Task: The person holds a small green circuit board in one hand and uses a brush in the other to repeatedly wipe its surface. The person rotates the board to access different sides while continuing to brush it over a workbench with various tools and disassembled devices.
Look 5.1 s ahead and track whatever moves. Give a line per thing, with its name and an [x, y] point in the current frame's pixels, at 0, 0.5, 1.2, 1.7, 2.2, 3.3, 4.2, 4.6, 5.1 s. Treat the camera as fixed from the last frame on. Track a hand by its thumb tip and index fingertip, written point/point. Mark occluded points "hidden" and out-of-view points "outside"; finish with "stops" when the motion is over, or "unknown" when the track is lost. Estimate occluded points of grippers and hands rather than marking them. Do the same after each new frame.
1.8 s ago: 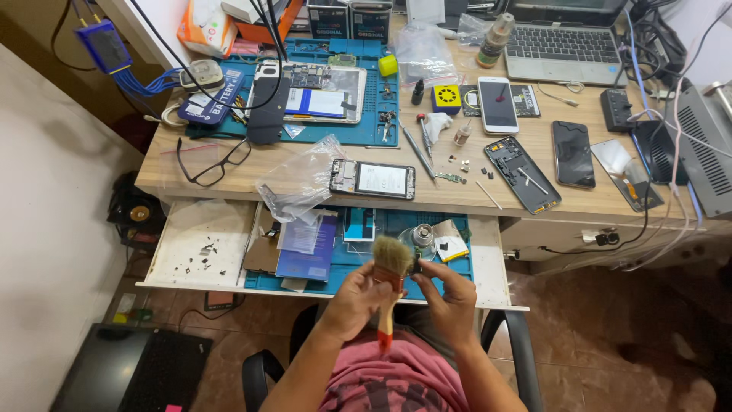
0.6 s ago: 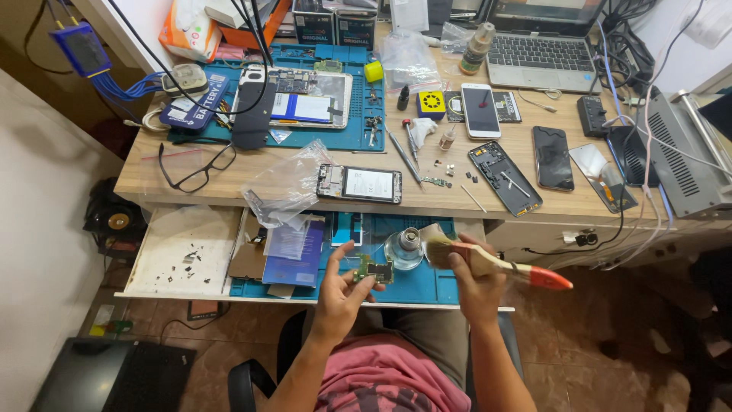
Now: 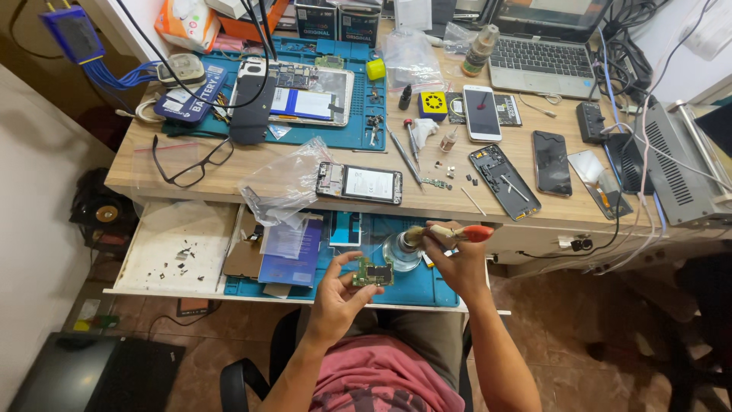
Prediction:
wooden paintbrush with red-tipped handle: [446, 235] [439, 240] [426, 251] [439, 239] [453, 235] [435, 296] [430, 238] [424, 255] [421, 253]
left hand: [375, 288]/[364, 257] [380, 297]/[365, 272] [379, 298]/[366, 271] [379, 295]/[369, 262] [375, 293]/[365, 261] [358, 277]/[377, 257] [359, 266]/[377, 252] [368, 273]/[375, 247] [367, 272]/[370, 245]
right hand: [426, 239]/[426, 232] [425, 242]/[425, 230] [414, 254]/[413, 240] [425, 243]/[424, 231] [430, 240]/[430, 229] [399, 290]/[400, 276] [401, 244]/[401, 229] [397, 259]/[399, 237] [395, 257]/[393, 246]

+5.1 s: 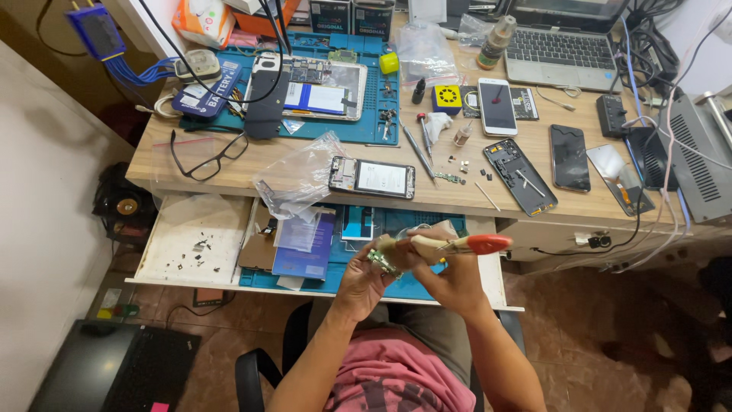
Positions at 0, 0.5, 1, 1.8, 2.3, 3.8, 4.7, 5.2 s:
wooden paintbrush with red-tipped handle: [435, 246] [430, 245] [426, 246] [425, 236] [414, 244] [430, 241] [440, 244] [439, 256]
right hand: [408, 250]/[406, 238] [401, 250]/[402, 243] [403, 252]/[400, 234] [398, 239]/[401, 238] [392, 251]/[393, 247] [400, 250]/[402, 240] [413, 251]/[412, 243] [407, 263]/[408, 248]

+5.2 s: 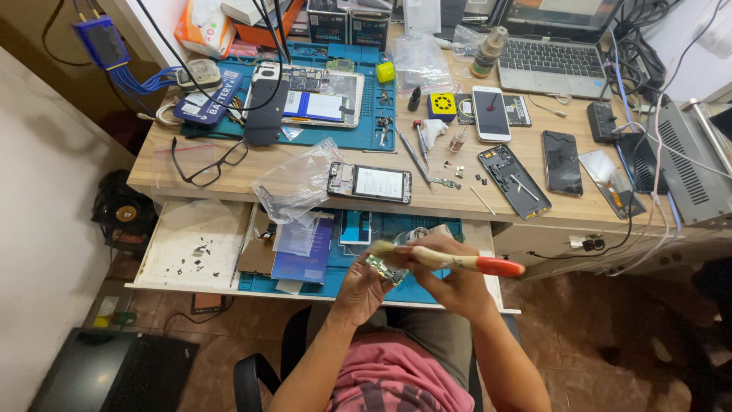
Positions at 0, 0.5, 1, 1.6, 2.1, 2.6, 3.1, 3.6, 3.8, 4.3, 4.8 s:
wooden paintbrush with red-tipped handle: [436, 257] [423, 246] [418, 246] [413, 258] [416, 258] [415, 255] [444, 229] [412, 256] [422, 258] [411, 267] [422, 265]
small green circuit board: [385, 268] [388, 274] [386, 274] [391, 284] [388, 284] [390, 286] [388, 267] [381, 259] stops
left hand: [374, 268]/[382, 244] [376, 276]/[382, 254] [377, 272]/[388, 253] [378, 272]/[389, 259] [374, 271]/[391, 263] [380, 270]/[395, 263] [374, 269]/[387, 246] [376, 268]/[382, 239] [373, 269]/[374, 239] [373, 269]/[373, 237] [385, 274]/[379, 242]
right hand: [405, 264]/[406, 250] [403, 253]/[399, 243] [405, 255]/[399, 244] [388, 269]/[384, 261] [391, 267]/[386, 257] [395, 265]/[390, 257] [414, 233]/[420, 201] [387, 263]/[383, 244] [404, 269]/[396, 249] [395, 275]/[389, 259] [394, 269]/[388, 260]

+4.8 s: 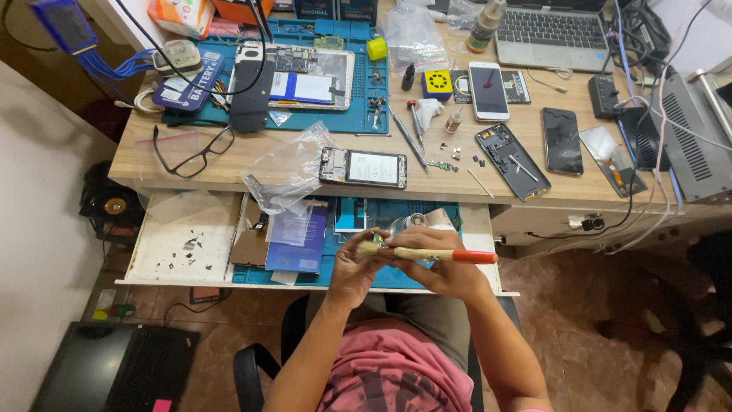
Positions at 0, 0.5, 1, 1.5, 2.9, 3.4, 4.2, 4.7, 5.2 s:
wooden paintbrush with red-tipped handle: [419, 254] [427, 253] [419, 252] [421, 258] [429, 244] [408, 242] [411, 234] [454, 228] [431, 227]
small green circuit board: [376, 244] [370, 245] [366, 245] [364, 245] [368, 240] [370, 236] [367, 237] [362, 231] [365, 232]
left hand: [382, 262]/[375, 230] [374, 260]/[367, 224] [396, 271]/[391, 241] [369, 260]/[362, 226] [370, 251]/[367, 217] [372, 252]/[369, 218] [358, 246]/[361, 215] [355, 243]/[350, 209] [367, 247]/[356, 213]
right hand: [391, 259]/[384, 251] [409, 263]/[401, 252] [389, 260]/[382, 243] [404, 267]/[398, 256] [403, 247]/[398, 233] [384, 246]/[377, 235] [395, 243]/[388, 229] [424, 226]/[437, 198] [404, 227]/[411, 210]

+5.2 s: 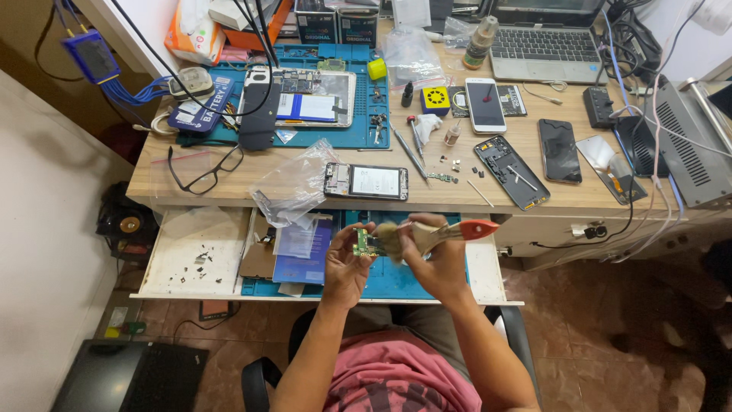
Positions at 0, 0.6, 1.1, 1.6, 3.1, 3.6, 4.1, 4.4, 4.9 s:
wooden paintbrush with red-tipped handle: [430, 236] [417, 246] [414, 240] [403, 255] [407, 268] [413, 260] [432, 269] [428, 262] [404, 255]
small green circuit board: [367, 243] [377, 257] [374, 263] [370, 267] [368, 248] [370, 245] [356, 249] [369, 268] [364, 273]
left hand: [369, 257]/[358, 225] [373, 262]/[371, 238] [363, 261]/[377, 243] [355, 253]/[376, 242] [355, 244]/[356, 252] [357, 270]/[359, 228] [332, 255]/[351, 227] [349, 255]/[375, 254] [347, 252]/[373, 253]
right hand: [404, 236]/[410, 220] [389, 246]/[386, 232] [393, 242]/[387, 233] [384, 259]/[375, 251] [383, 280]/[381, 264] [394, 260]/[389, 252] [407, 271]/[405, 256] [396, 268]/[399, 250] [384, 259]/[384, 252]

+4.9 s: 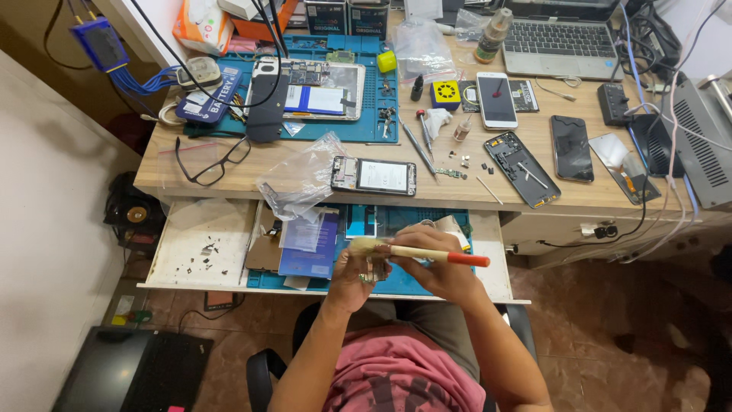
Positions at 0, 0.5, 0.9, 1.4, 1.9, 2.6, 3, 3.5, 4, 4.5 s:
wooden paintbrush with red-tipped handle: [412, 252] [420, 244] [409, 245] [425, 236] [428, 240] [435, 240] [416, 245] [429, 243] [416, 244] [418, 253]
small green circuit board: [371, 268] [374, 260] [374, 263] [378, 256] [368, 237] [376, 240] [373, 238] [373, 240] [366, 239] [367, 233]
left hand: [354, 247]/[380, 248] [355, 239]/[382, 242] [354, 238]/[383, 240] [358, 238]/[384, 241] [347, 234]/[366, 211] [355, 238]/[373, 213] [355, 239]/[374, 213] [350, 241]/[372, 213] stops
right hand: [391, 255]/[392, 248] [395, 248]/[393, 242] [392, 251]/[389, 246] [396, 242]/[401, 228] [404, 243]/[405, 225] [408, 240]/[410, 219] [393, 246]/[387, 229] [406, 242]/[406, 227] [398, 246]/[393, 234] [392, 252]/[392, 233]

